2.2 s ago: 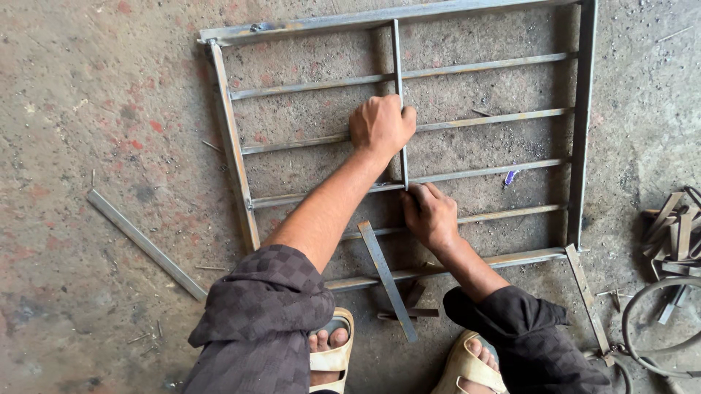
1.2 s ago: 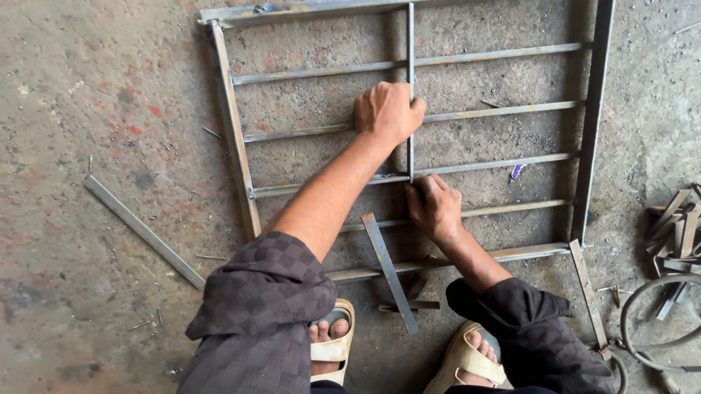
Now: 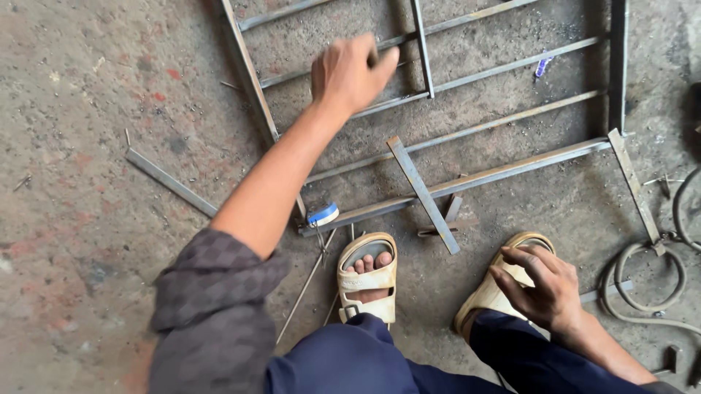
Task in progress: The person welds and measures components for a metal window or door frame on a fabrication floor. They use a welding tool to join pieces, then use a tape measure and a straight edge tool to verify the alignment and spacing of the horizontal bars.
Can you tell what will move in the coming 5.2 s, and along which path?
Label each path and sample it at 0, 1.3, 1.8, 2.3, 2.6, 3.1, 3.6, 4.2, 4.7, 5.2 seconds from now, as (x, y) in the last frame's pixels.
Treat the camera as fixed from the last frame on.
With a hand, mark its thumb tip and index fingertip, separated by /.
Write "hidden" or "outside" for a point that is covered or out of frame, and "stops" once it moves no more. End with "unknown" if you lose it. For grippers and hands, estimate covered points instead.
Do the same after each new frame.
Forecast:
blue and white tape measure: (322, 214) (322, 214) (322, 214) (322, 214) (358, 184) (453, 193) (434, 202) (604, 64) (554, 69) (551, 72)
left hand: (395, 52)/(369, 67) (378, 88)/(364, 65) (405, 50)/(380, 38) (381, 214)/(360, 186) (365, 203)/(352, 189) (413, 220)/(425, 210) (398, 211)/(398, 206) (285, 167)/(300, 176) (324, 115)/(327, 129) unknown
right hand: (492, 268)/(504, 249) outside unknown

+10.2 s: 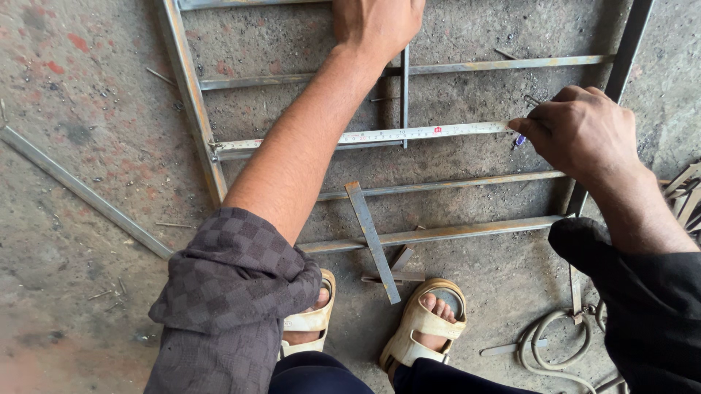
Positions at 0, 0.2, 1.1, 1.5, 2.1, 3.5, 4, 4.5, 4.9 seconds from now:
short flat steel bar: (406, 43) (406, 44) (405, 44) (404, 43) (404, 42) (426, 76) (426, 76) (411, 47) (409, 31)
blue and white tape measure: (541, 125) (541, 126) (539, 128) (539, 127) (539, 127) (616, 255) (612, 256) (624, 246) (485, 276)
left hand: outside/(403, 3) outside/(403, 2) outside/(403, 3) outside/(402, 2) outside (383, 18)/(349, 32) (413, 16)/(374, 29) (413, 8)/(383, 19) (401, 2)/(389, 22)
right hand: (515, 127)/(537, 128) (511, 127)/(536, 128) (509, 128)/(532, 125) (507, 128)/(531, 126) (508, 129)/(531, 127) (589, 245)/(598, 242) (591, 244)/(589, 248) (597, 236)/(607, 238) (479, 242)/(466, 255)

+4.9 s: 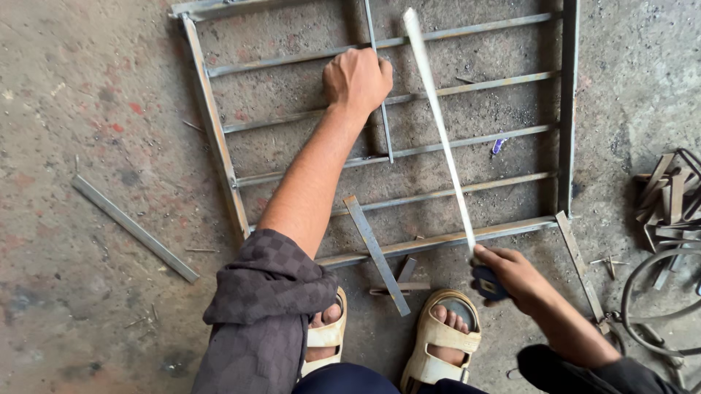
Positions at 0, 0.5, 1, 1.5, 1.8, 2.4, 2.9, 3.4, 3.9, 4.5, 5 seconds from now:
short flat steel bar: (379, 77) (379, 72) (379, 75) (378, 69) (377, 69) (376, 71) (376, 73) (368, 65) (213, 255) (222, 239) (220, 237)
blue and white tape measure: (490, 281) (449, 262) (449, 261) (452, 257) (453, 258) (449, 258) (451, 259) (510, 245) (536, 155) (478, 144) (491, 145)
left hand: (377, 61)/(370, 77) (374, 59)/(368, 71) (375, 61)/(367, 75) (376, 61)/(369, 73) (377, 61)/(369, 73) (374, 62)/(367, 76) (376, 63)/(367, 76) (375, 48)/(366, 66) (234, 241)/(249, 250) (233, 241)/(250, 249) (229, 238)/(247, 250)
right hand: (478, 248)/(470, 264) (439, 230)/(434, 246) (432, 229)/(433, 246) (428, 227)/(430, 244) (429, 227)/(429, 246) (426, 228)/(427, 245) (427, 229)/(431, 248) (494, 217)/(490, 234) (510, 158)/(529, 155) (449, 153)/(473, 151) (468, 160)/(493, 155)

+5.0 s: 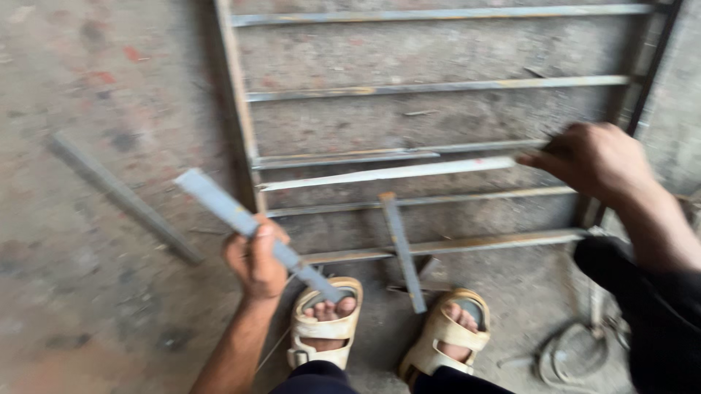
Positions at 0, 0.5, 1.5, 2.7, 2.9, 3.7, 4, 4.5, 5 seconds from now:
short flat steel bar: (264, 235) (265, 234) (303, 203) (456, 40) (457, 38) (446, 41) (449, 44) (462, 40) (478, 75)
blue and white tape measure: (556, 151) (542, 150) (544, 158) (669, 232) (665, 227) (669, 213) (672, 213) outside (644, 231)
left hand: (264, 228)/(280, 240) (269, 226)/(283, 231) (292, 190)/(303, 203) (448, 15)/(426, 37) (443, 18)/(427, 43) (439, 18)/(424, 41) (445, 16)/(429, 34) (469, 22)/(432, 52) (425, 235)/(392, 239)
right hand: (527, 164)/(552, 161) (509, 159)/(532, 154) (511, 166)/(532, 161) (627, 227)/(641, 246) (622, 224)/(639, 238) (640, 201)/(640, 237) (641, 197)/(639, 229) (699, 230)/(687, 235) (616, 232)/(631, 213)

